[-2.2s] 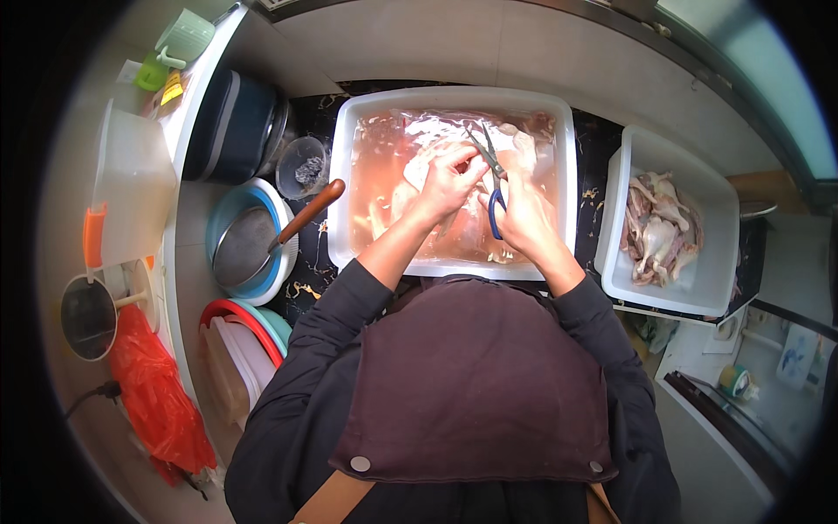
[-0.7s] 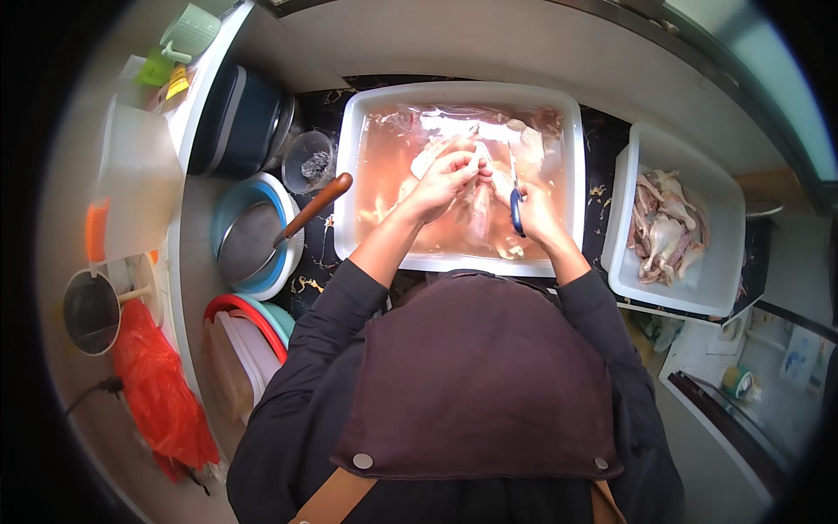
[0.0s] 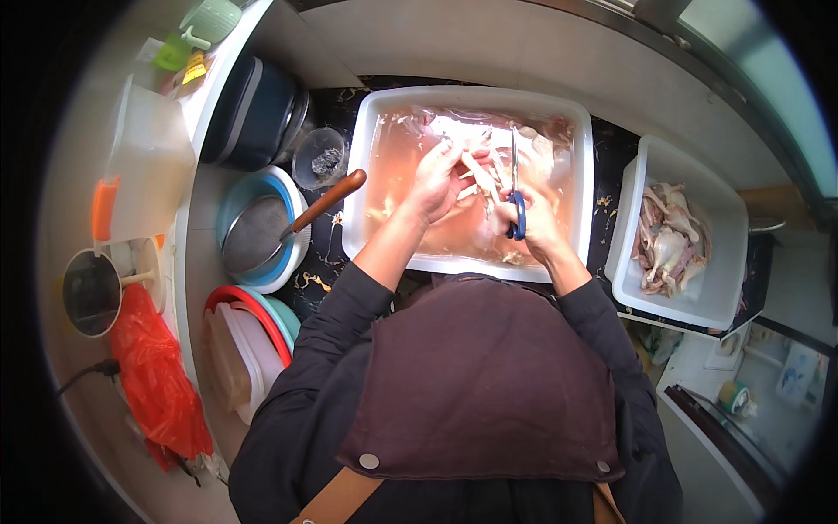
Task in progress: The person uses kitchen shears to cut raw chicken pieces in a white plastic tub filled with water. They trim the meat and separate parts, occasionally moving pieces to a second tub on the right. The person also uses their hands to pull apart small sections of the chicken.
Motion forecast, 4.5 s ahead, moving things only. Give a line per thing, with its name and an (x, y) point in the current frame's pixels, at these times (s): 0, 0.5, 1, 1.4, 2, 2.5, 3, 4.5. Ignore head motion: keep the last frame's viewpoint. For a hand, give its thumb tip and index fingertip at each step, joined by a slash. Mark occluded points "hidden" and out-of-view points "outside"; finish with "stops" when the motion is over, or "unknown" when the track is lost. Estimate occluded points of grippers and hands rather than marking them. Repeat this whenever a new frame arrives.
blue-handled kitchen shears: (515, 187) (529, 177) (540, 184) (510, 218) (501, 225) (502, 224) (504, 229) (504, 218)
raw chicken wing piece: (479, 173) (481, 175) (485, 177) (478, 154) (479, 163) (480, 164) (477, 162) (475, 179)
left hand: (459, 146)/(474, 146) (460, 158)/(468, 161) (471, 172)/(476, 171) (465, 163)/(464, 160) (466, 169)/(467, 167) (465, 168)/(468, 168) (462, 165)/(467, 164) (475, 175)/(477, 175)
right hand: (497, 203)/(500, 195) (514, 198)/(521, 179) (522, 201)/(545, 178) (502, 239)/(503, 234) (490, 241)/(497, 245) (489, 241)/(499, 242) stops

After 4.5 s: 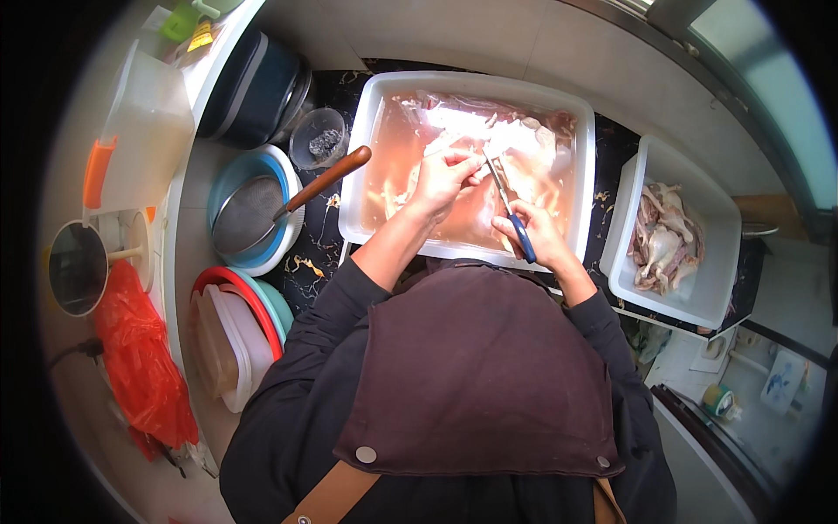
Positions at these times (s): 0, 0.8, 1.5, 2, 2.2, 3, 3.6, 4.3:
raw chicken wing piece: (479, 165) (488, 179) (485, 176) (482, 179) (486, 180) (492, 197) (489, 189) (487, 191)
left hand: (479, 161)/(482, 162) (488, 177)/(498, 169) (490, 171)/(493, 166) (488, 171)/(489, 167) (490, 174)/(491, 172) (498, 183)/(506, 184) (493, 174)/(501, 175) (488, 175)/(497, 174)
right hand: (493, 224)/(503, 227) (502, 209)/(506, 210) (496, 217)/(519, 198) (489, 213)/(511, 205) (489, 214)/(509, 210) (496, 214)/(511, 204) (494, 214)/(517, 196) (494, 219)/(512, 203)

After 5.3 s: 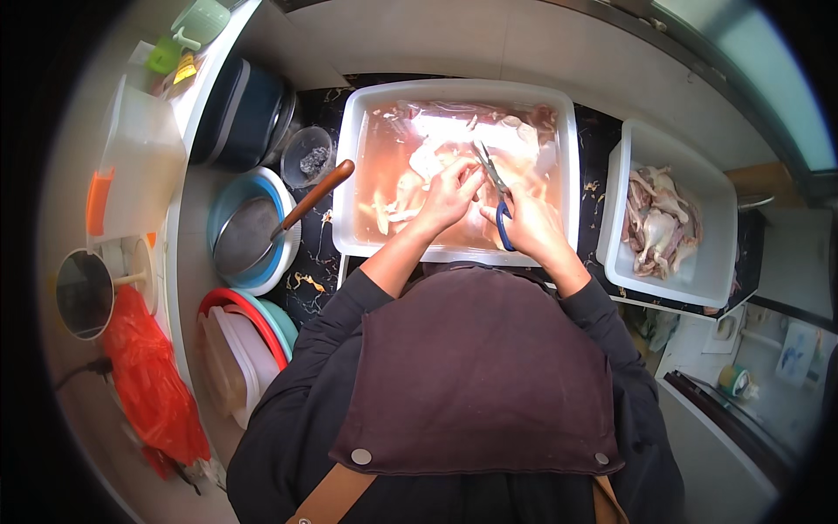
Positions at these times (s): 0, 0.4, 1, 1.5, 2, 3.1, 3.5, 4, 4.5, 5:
blue-handled kitchen shears: (498, 190) (494, 190) (506, 190) (493, 196) (493, 200) (531, 224) (531, 217) (528, 215) (516, 221) (528, 224)
raw chicken wing piece: (475, 183) (476, 184) (470, 178) (468, 179) (464, 176) (456, 170) (442, 168) (437, 172) (427, 180) (417, 193)
left hand: (482, 175)/(483, 170) (481, 172)/(484, 165) (476, 173)/(477, 175) (477, 177)/(479, 179) (470, 179)/(471, 183) (473, 142)/(471, 121) (444, 186)/(435, 153) (437, 190)/(428, 167) (430, 192)/(427, 180) (421, 208)/(412, 204)
right hand: (485, 212)/(508, 185) (480, 211)/(502, 177) (488, 207)/(510, 201) (478, 215)/(503, 211) (482, 218)/(505, 218) (515, 217)/(518, 232) (518, 215)/(518, 227) (513, 215)/(517, 227) (505, 225)/(508, 228) (517, 231)/(524, 238)

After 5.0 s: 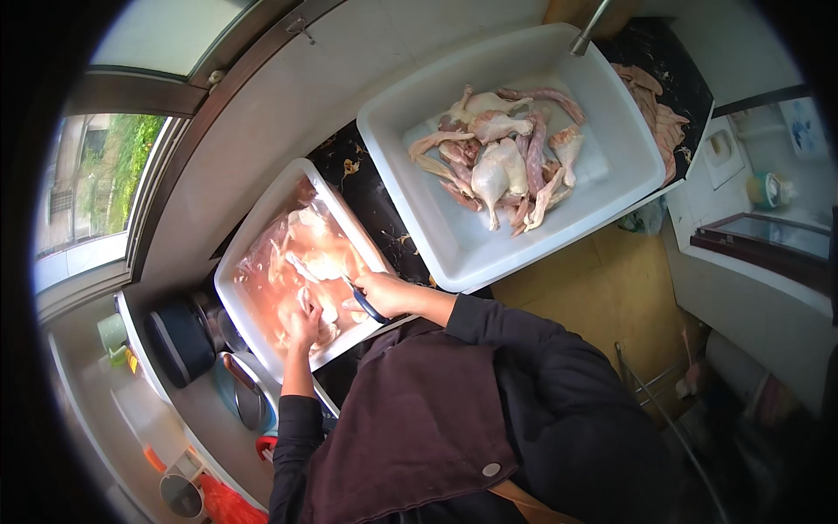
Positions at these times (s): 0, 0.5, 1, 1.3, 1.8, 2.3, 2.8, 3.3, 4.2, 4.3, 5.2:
blue-handled kitchen shears: (356, 291) (367, 282) (369, 283) (382, 282) (395, 289) (370, 291) (372, 293) (420, 274) (445, 248) (442, 245) hidden
raw chicken wing piece: (306, 300) (303, 297) (302, 292) (308, 296) (318, 279) (314, 279) (312, 285) (315, 277) (277, 297) (276, 300) (302, 296)
left hand: (315, 309)/(311, 309) (313, 300)/(314, 305) (299, 293)/(304, 302) (303, 294)/(305, 293) (310, 284)/(318, 285) (308, 286)/(307, 278) (302, 298)/(302, 290) (311, 287)/(308, 283) (276, 294)/(281, 291) (275, 294)/(280, 291) (288, 300)/(294, 293)
right hand: (345, 309)/(366, 301) (356, 303)/(373, 292) (357, 301)/(368, 286) (365, 293)/(378, 287) (377, 293)/(387, 290) (359, 305)/(371, 301) (363, 307)/(374, 301) (403, 285)/(415, 267) (447, 275)/(460, 260) (449, 274)/(460, 255) (415, 274)/(415, 266)

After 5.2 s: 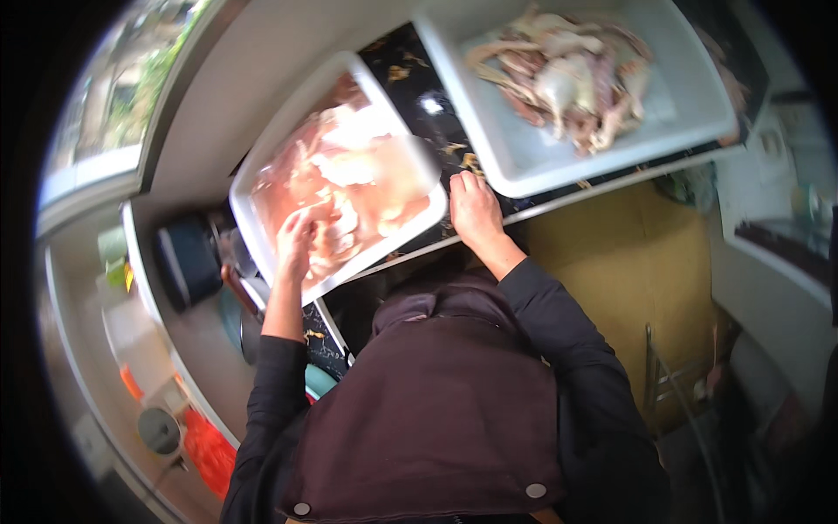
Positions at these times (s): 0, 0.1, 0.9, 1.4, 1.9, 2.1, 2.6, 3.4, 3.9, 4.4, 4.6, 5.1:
raw chicken wing piece: (323, 214) (323, 214) (313, 200) (336, 187) (322, 181) (308, 185) (281, 198) (272, 208) (269, 202) (262, 206) (259, 208) (251, 214)
small metal tweezers: hidden hidden (514, 223) hidden hidden hidden hidden hidden (271, 207) (267, 220) (265, 220) (258, 226)
left hand: (307, 215)/(315, 210) (312, 216)/(315, 211) (314, 210)/(313, 195) (349, 198)/(344, 180) (318, 205)/(314, 193) (300, 192)/(303, 184) (274, 202)/(282, 194) (266, 214)/(269, 201) (263, 213)/(268, 204) (258, 219)/(261, 211) (255, 220)/(258, 214) (248, 226)/(251, 220)
right hand: (458, 192)/(459, 183) (443, 175)/(443, 166) (506, 230)/(510, 221) (338, 190)/(347, 179) (325, 175)/(327, 170) (311, 182)/(313, 178) (281, 194)/(280, 188) (272, 203)/(274, 193) (272, 214)/(275, 211) (266, 228)/(268, 223) (265, 229)/(268, 227) (258, 234)/(260, 228)

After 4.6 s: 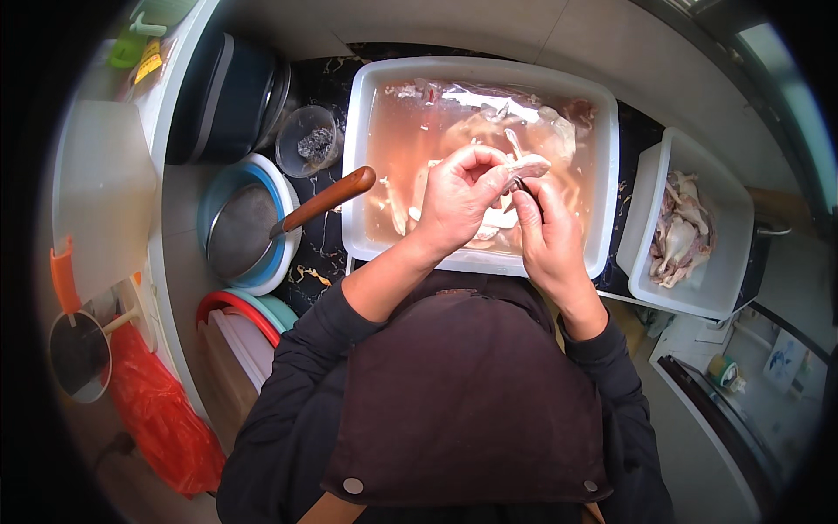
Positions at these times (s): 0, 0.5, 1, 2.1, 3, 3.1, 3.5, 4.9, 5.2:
right hand: (518, 197)/(514, 193) (522, 201)/(519, 193) (525, 201)/(522, 191) (530, 195)/(527, 189) (527, 196)/(527, 190) (526, 196)/(527, 189) (529, 195)/(529, 187) (533, 190)/(535, 191) (521, 197)/(522, 191)

